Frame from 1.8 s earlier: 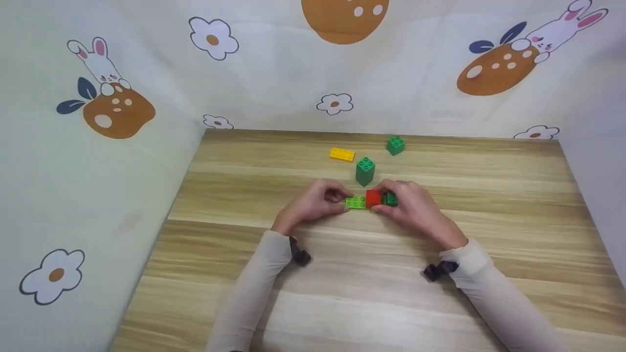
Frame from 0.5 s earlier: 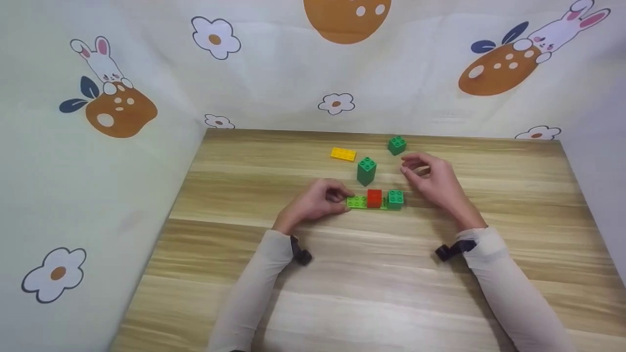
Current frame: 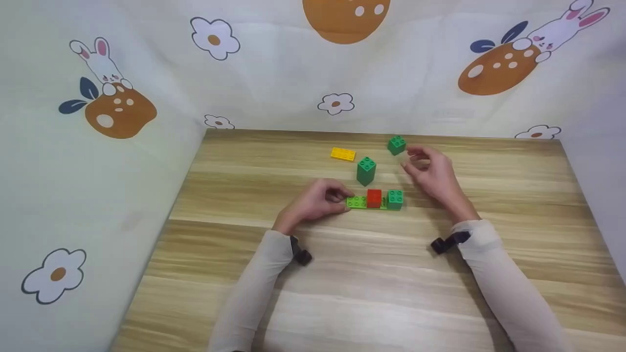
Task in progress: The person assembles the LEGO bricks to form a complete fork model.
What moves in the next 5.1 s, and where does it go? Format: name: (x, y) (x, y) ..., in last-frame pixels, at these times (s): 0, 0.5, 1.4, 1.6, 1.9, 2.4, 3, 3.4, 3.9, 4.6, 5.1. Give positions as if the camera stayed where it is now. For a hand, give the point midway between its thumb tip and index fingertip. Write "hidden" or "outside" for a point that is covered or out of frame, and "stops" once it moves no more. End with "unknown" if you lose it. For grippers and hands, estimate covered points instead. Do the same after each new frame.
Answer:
small green square brick: (396, 146) (396, 146) (395, 144) (395, 145) (397, 144) (397, 152) (398, 161) (394, 164) (384, 171) (367, 182) (356, 192)
right hand: (401, 160) (397, 148) (394, 143) (394, 144) (396, 144) (397, 152) (398, 164) (394, 168) (385, 172) (368, 183) (357, 194)

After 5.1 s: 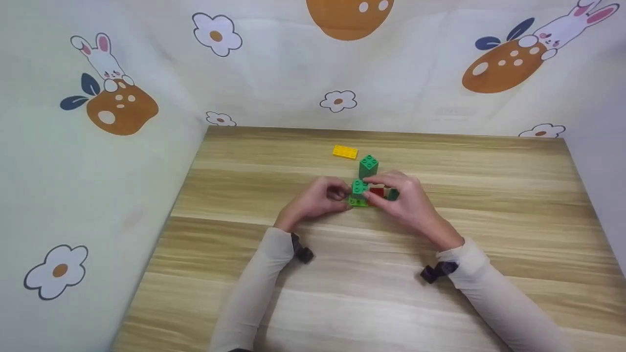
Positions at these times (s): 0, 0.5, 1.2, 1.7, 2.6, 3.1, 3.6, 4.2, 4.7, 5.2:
right hand: (359, 192) (354, 197) (352, 196) (353, 195) (353, 196) (354, 196) (354, 196) (362, 193) (387, 203) (391, 206)

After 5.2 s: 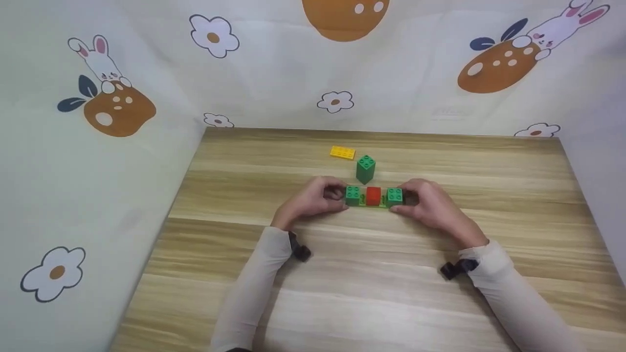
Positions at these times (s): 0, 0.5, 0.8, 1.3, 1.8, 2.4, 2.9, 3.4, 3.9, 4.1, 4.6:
flat yellow plate: (342, 153) (342, 153) (342, 153) (343, 152) (343, 157) (340, 169) (344, 182) (359, 191) (373, 201) stops
left hand: (344, 203) (333, 172) (329, 160) (334, 155) (331, 160) (327, 172) (331, 186) (346, 201) (355, 201) (353, 198) (346, 195)

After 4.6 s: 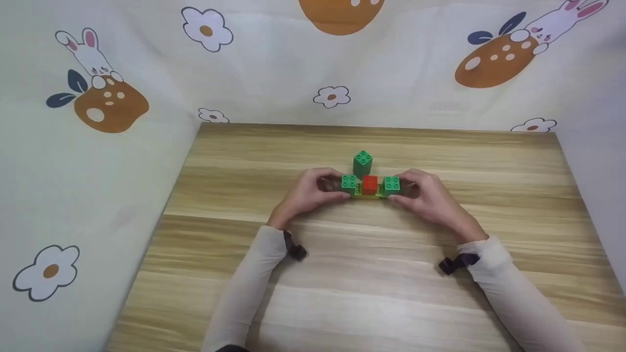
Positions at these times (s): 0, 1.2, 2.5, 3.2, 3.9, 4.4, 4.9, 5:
lime green plate with red and green bricks: (370, 187) (367, 188) (367, 189) (366, 189) (368, 192) (375, 186) (382, 177) (383, 173)
small green square brick: (348, 184) (346, 184) (346, 185) (345, 185) (347, 189) (353, 182) (359, 172) (360, 167)
flat yellow plate: (368, 196) (366, 197) (366, 198) (365, 197) (366, 201) (373, 196) (378, 187) (379, 183)
left hand: (343, 191) (342, 193) (340, 193) (342, 161) (357, 160) (358, 161) (354, 169) (355, 171)
right hand: (387, 194) (384, 196) (384, 197) (378, 196) (380, 200) (389, 194) (397, 187) (398, 184)

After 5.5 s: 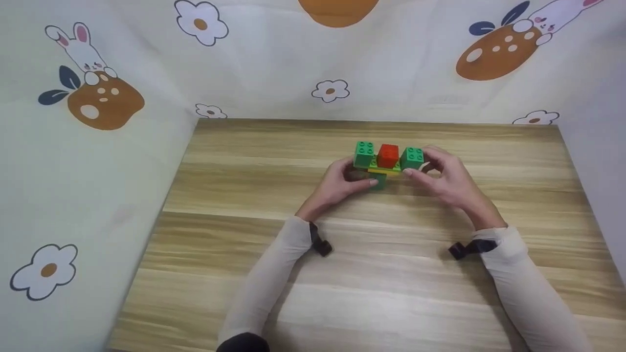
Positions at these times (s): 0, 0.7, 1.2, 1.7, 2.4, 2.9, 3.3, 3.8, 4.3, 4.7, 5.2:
left hand: (371, 175) (357, 164) (357, 169) (357, 168) (358, 167) (360, 169) (361, 169) (361, 169) (357, 165) (352, 163) (350, 153)
right hand: (402, 170) (399, 169) (400, 166) (401, 165) (398, 162) (394, 169) (394, 170) (394, 169) (405, 161) (412, 158) (408, 155)

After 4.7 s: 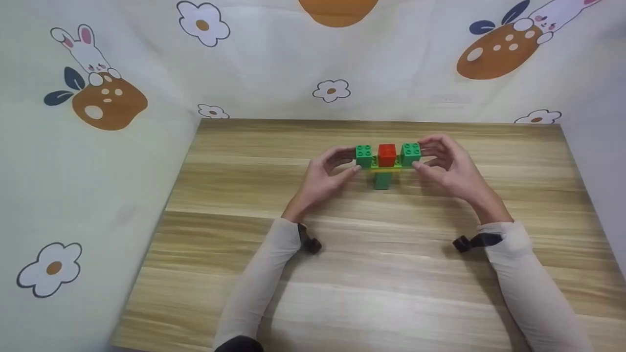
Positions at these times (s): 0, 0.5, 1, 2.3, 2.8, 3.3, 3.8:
tall green brick column: (382, 180) (379, 188) (379, 189) (377, 192) stops
right hand: (413, 157) (409, 154) (405, 156) (398, 167) stops

